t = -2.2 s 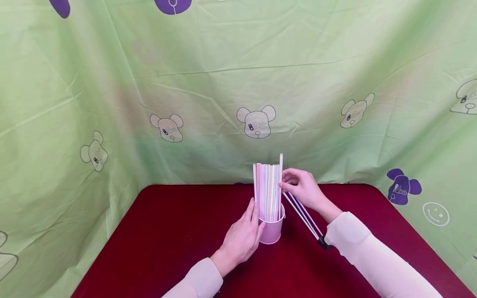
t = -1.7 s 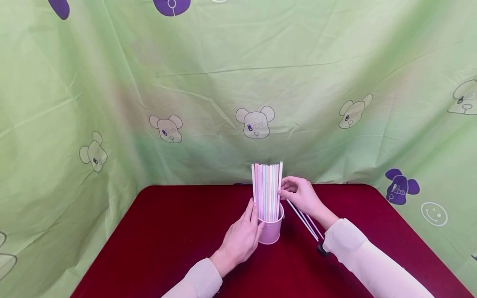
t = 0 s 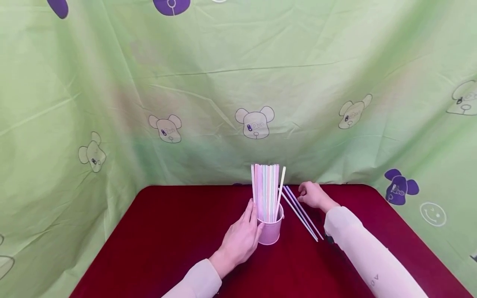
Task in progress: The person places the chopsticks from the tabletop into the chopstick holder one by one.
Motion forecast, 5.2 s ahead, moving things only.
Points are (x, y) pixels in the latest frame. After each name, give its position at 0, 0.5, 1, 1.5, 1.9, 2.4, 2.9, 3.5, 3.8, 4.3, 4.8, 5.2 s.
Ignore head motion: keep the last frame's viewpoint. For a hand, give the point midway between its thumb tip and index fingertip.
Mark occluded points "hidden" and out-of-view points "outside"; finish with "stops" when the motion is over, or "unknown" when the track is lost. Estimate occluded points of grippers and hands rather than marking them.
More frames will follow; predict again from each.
lavender chopstick: (305, 213) (307, 212) (310, 213) (312, 200) (310, 176) (294, 173) (285, 186) (280, 197) stops
right hand: (305, 196) (310, 206) (312, 208) (318, 190) (316, 169) (301, 168) (290, 185) (286, 201) (286, 199) (300, 187) (304, 201) (303, 205)

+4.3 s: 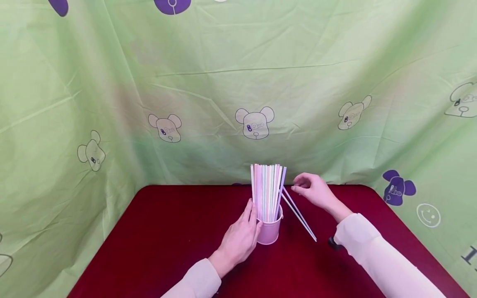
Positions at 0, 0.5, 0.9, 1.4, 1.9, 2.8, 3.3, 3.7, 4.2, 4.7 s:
lavender chopstick: (300, 214) (300, 214) (300, 212) (309, 213) (312, 196) (298, 171) (283, 189) (281, 195) stops
right hand: (299, 187) (303, 201) (302, 205) (313, 210) (318, 189) (305, 165) (288, 190) (285, 198) (288, 194) (295, 186)

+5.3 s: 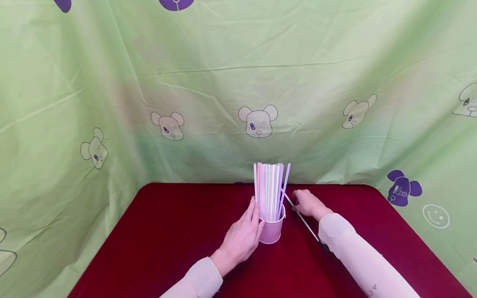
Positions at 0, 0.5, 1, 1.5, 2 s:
pale mint chopstick: (300, 215) (306, 214) (309, 201) (309, 173) (294, 179)
right hand: (300, 207) (309, 208) (313, 194) (315, 167) (300, 177)

